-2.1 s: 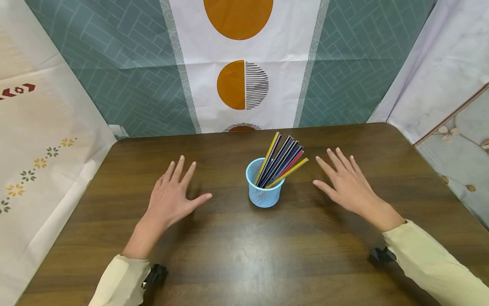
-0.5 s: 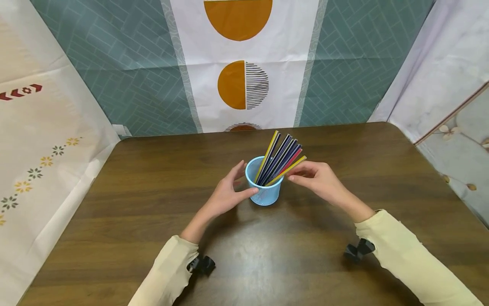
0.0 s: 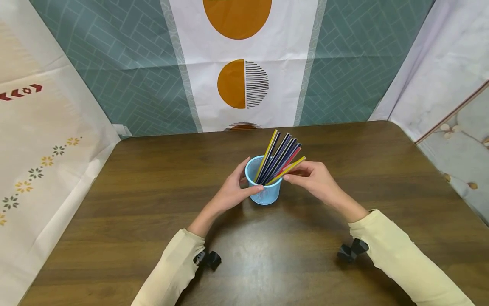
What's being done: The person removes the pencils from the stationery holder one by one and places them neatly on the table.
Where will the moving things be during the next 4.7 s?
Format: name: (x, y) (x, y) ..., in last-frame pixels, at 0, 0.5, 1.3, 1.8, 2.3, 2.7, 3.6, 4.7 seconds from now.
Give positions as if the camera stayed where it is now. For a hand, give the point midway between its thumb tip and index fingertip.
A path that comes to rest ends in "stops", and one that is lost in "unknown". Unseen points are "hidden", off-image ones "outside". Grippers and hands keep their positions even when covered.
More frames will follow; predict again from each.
yellow pencil: (286, 171) (285, 171) (288, 169) (286, 170) (285, 166) (283, 161) (283, 147) (291, 140)
right hand: (282, 175) (280, 175) (281, 174) (281, 176) (279, 171) (278, 165) (277, 144) (285, 128)

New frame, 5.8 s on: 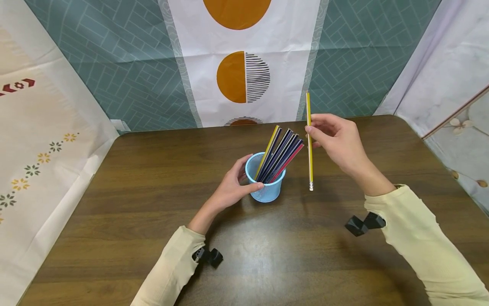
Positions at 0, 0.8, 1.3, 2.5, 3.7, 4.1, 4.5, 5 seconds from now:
yellow pencil: (309, 142) (309, 153) (308, 162) (306, 181) (302, 183) stops
right hand: (304, 125) (303, 135) (301, 142) (297, 160) (295, 166) stops

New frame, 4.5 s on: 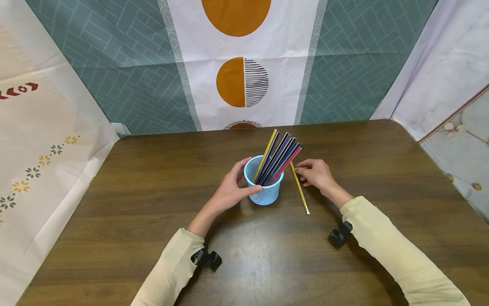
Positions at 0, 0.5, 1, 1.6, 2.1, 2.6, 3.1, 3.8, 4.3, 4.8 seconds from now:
right hand: (294, 169) (295, 168) (293, 168) (287, 171) (284, 172) (283, 169) (280, 167) (281, 168) (280, 169) (276, 169)

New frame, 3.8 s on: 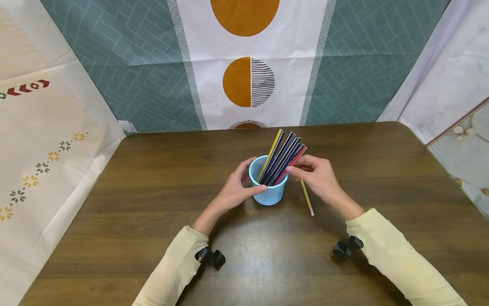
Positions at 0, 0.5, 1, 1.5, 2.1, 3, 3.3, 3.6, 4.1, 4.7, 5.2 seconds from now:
red pencil: (290, 166) (290, 166) (287, 167) (288, 161) (288, 155) (294, 144) (299, 142) (297, 149) (301, 155) (310, 158) (313, 164)
right hand: (286, 169) (286, 169) (282, 169) (285, 161) (285, 150) (291, 137) (294, 133) (293, 139) (296, 144) (305, 144) (306, 147)

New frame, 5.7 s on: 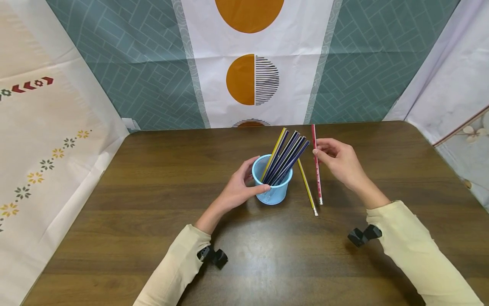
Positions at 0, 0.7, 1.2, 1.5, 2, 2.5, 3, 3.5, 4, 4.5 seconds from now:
red pencil: (317, 165) (317, 172) (316, 178) (316, 180) (315, 183) stops
right hand: (312, 148) (310, 155) (309, 160) (309, 163) stops

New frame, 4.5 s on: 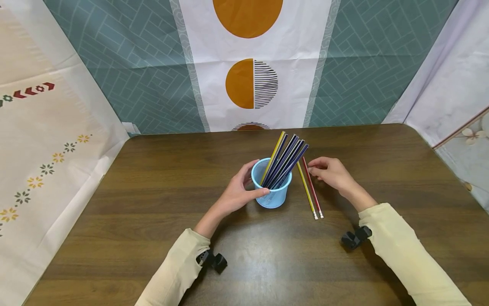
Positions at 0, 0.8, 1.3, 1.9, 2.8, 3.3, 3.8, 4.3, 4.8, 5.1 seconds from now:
dark blue striped pencil: (290, 167) (290, 167) (290, 167) (290, 167) (290, 167) (291, 167) (293, 162) (294, 158) (299, 152) (304, 147)
right hand: (306, 168) (297, 169) (294, 170) (291, 169) (289, 168) (290, 167) (292, 160) (293, 154) (298, 146) (304, 140)

